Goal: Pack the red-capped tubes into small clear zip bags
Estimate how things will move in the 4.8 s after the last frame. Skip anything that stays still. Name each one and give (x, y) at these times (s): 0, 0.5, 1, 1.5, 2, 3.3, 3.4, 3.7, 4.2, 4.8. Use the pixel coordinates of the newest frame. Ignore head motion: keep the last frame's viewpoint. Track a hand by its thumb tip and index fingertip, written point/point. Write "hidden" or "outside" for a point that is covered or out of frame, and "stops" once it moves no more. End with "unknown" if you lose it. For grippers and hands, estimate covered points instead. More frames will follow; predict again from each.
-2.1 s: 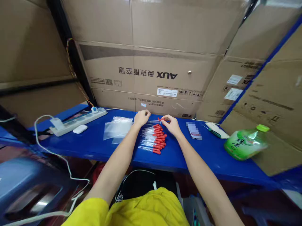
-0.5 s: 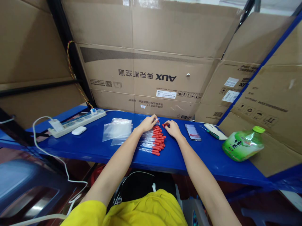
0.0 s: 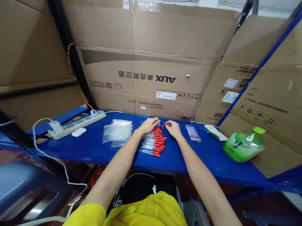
right hand: (166, 126)/(164, 124) (166, 124)/(165, 123) (162, 122)/(165, 120) (162, 122)/(161, 120) (163, 120)/(163, 120) stops

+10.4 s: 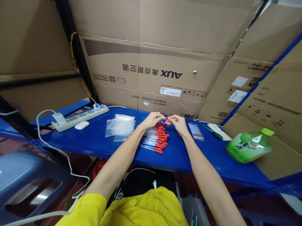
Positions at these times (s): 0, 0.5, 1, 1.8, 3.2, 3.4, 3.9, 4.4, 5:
clear tube with red cap: (166, 118) (166, 116) (166, 116) (165, 117) (159, 122) hidden hidden hidden hidden
clear tube with red cap: hidden hidden hidden hidden hidden hidden (157, 122) (158, 120) (164, 118)
left hand: (165, 118)/(166, 120) (164, 117)/(165, 117) (164, 118)/(164, 119) (163, 118)/(164, 120) (155, 121)/(157, 121) (155, 121)/(157, 122) (154, 123)/(158, 124) (155, 122)/(158, 121) (163, 119)/(163, 121)
right hand: (168, 119)/(168, 118) (171, 116)/(169, 116) (168, 118)/(168, 117) (167, 118)/(167, 118) (166, 124)/(163, 121) (169, 125)/(165, 121) (167, 125)/(166, 125) (167, 123)/(166, 122) (166, 119)/(166, 121)

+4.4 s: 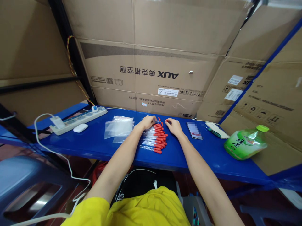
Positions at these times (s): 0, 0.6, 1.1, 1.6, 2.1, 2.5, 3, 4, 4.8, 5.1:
clear tube with red cap: (156, 120) (162, 118) (163, 119) (162, 121) (163, 117) (164, 117) (164, 116) (164, 116) (164, 115) (162, 114)
left hand: (153, 123)/(156, 122) (161, 119)/(161, 121) (162, 119)/(163, 121) (161, 121)/(163, 123) (161, 117)/(162, 119) (162, 118)/(163, 119) (162, 118)/(163, 118) (163, 118)/(164, 120) (159, 109)/(161, 110) (152, 103)/(158, 110)
right hand: (166, 122)/(164, 122) (164, 119)/(164, 121) (164, 119)/(165, 120) (163, 121)/(164, 122) (165, 118)/(165, 119) (165, 118)/(165, 118) (165, 118)/(165, 118) (166, 117)/(166, 118) (168, 115)/(168, 115) (165, 116)/(165, 116)

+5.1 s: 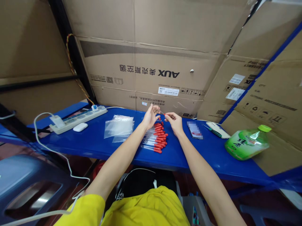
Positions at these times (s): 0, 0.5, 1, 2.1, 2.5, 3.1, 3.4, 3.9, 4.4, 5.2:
clear tube with red cap: (162, 114) (159, 116) (158, 116) (158, 116) (158, 116) (159, 117) (159, 117) (160, 116) (159, 116) (155, 118)
left hand: (152, 102)/(158, 110) (150, 102)/(151, 111) (146, 103)/(146, 112) (146, 104)/(146, 111) (147, 103)/(146, 111) (149, 105)/(147, 112) (150, 105)/(148, 112) (150, 105)/(149, 112) (150, 105)/(149, 112) (144, 108)/(147, 111)
right hand: (165, 115)/(166, 115) (161, 118)/(161, 118) (161, 118)/(159, 122) (160, 118)/(159, 122) (161, 118)/(159, 122) (160, 118)/(161, 124) (161, 118)/(161, 123) (161, 118)/(161, 124) (161, 118)/(161, 124) (161, 120)/(160, 121)

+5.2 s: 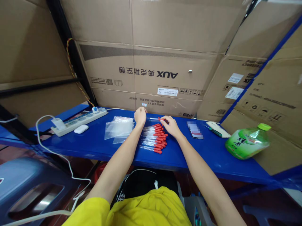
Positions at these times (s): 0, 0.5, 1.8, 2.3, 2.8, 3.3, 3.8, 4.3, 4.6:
clear tube with red cap: hidden hidden (155, 122) (158, 118) (163, 117) stops
left hand: (144, 108)/(147, 112) (153, 119)/(155, 119) (152, 123)/(154, 122) (155, 119)/(157, 119) (163, 117)/(164, 121) stops
right hand: (160, 120)/(160, 121) (160, 121)/(159, 124) (165, 124)/(164, 122) (165, 121)/(164, 120) (165, 118)/(164, 119) (165, 119)/(165, 120) (165, 120)/(165, 120) stops

